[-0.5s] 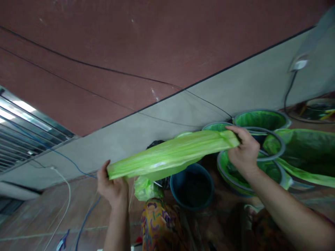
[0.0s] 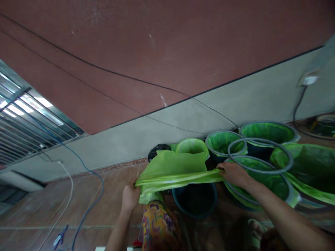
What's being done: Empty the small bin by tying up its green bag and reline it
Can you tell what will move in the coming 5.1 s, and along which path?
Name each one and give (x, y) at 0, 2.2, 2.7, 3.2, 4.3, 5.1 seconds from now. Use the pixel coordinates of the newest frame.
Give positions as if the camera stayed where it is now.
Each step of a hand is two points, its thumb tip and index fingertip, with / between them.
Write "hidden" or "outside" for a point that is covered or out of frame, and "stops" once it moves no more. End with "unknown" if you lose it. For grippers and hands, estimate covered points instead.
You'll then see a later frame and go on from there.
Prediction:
green plastic bin liner: (177, 172) (190, 183) (182, 189) (186, 189) (199, 195) (195, 191)
left hand: (135, 187)/(140, 179) (177, 174)/(179, 171) (175, 185)/(176, 178) (172, 190)/(173, 180) (170, 185)/(171, 187) (176, 181)/(176, 170)
right hand: (219, 172)/(215, 173) (198, 172)/(195, 168) unknown

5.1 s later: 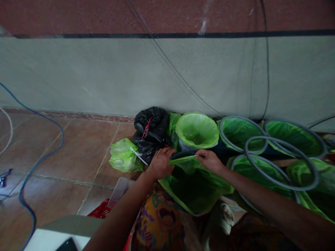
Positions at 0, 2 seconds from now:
left hand: (173, 167)/(176, 152) (173, 156)/(171, 159)
right hand: (195, 157)/(196, 159) (206, 160)/(205, 162)

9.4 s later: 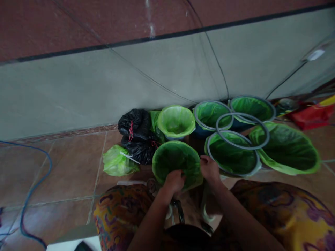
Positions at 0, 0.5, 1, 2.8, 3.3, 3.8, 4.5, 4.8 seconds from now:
left hand: (185, 177)/(184, 175) (188, 184)/(188, 181) (184, 188)/(184, 183) unknown

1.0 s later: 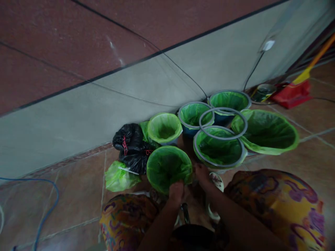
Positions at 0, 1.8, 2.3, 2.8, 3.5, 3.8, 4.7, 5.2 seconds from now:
green plastic bin liner: (169, 169) hidden hidden (168, 174) (172, 175) (171, 175) (174, 176) (170, 175)
small blue bin: (169, 173) (173, 179) (173, 179) (170, 177) (172, 178) (172, 177) (175, 178) (171, 178)

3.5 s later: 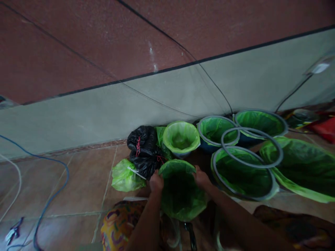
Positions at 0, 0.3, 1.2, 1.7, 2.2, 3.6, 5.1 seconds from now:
left hand: (161, 176)/(159, 172) (161, 162)/(159, 159) (167, 170)/(166, 167) (153, 177)/(153, 177) (151, 179)/(153, 178) unknown
right hand: (193, 173)/(195, 168) (185, 158)/(183, 159) (183, 167)/(183, 162) (201, 172)/(202, 171) (200, 168)/(198, 170) (188, 216)/(187, 214) unknown

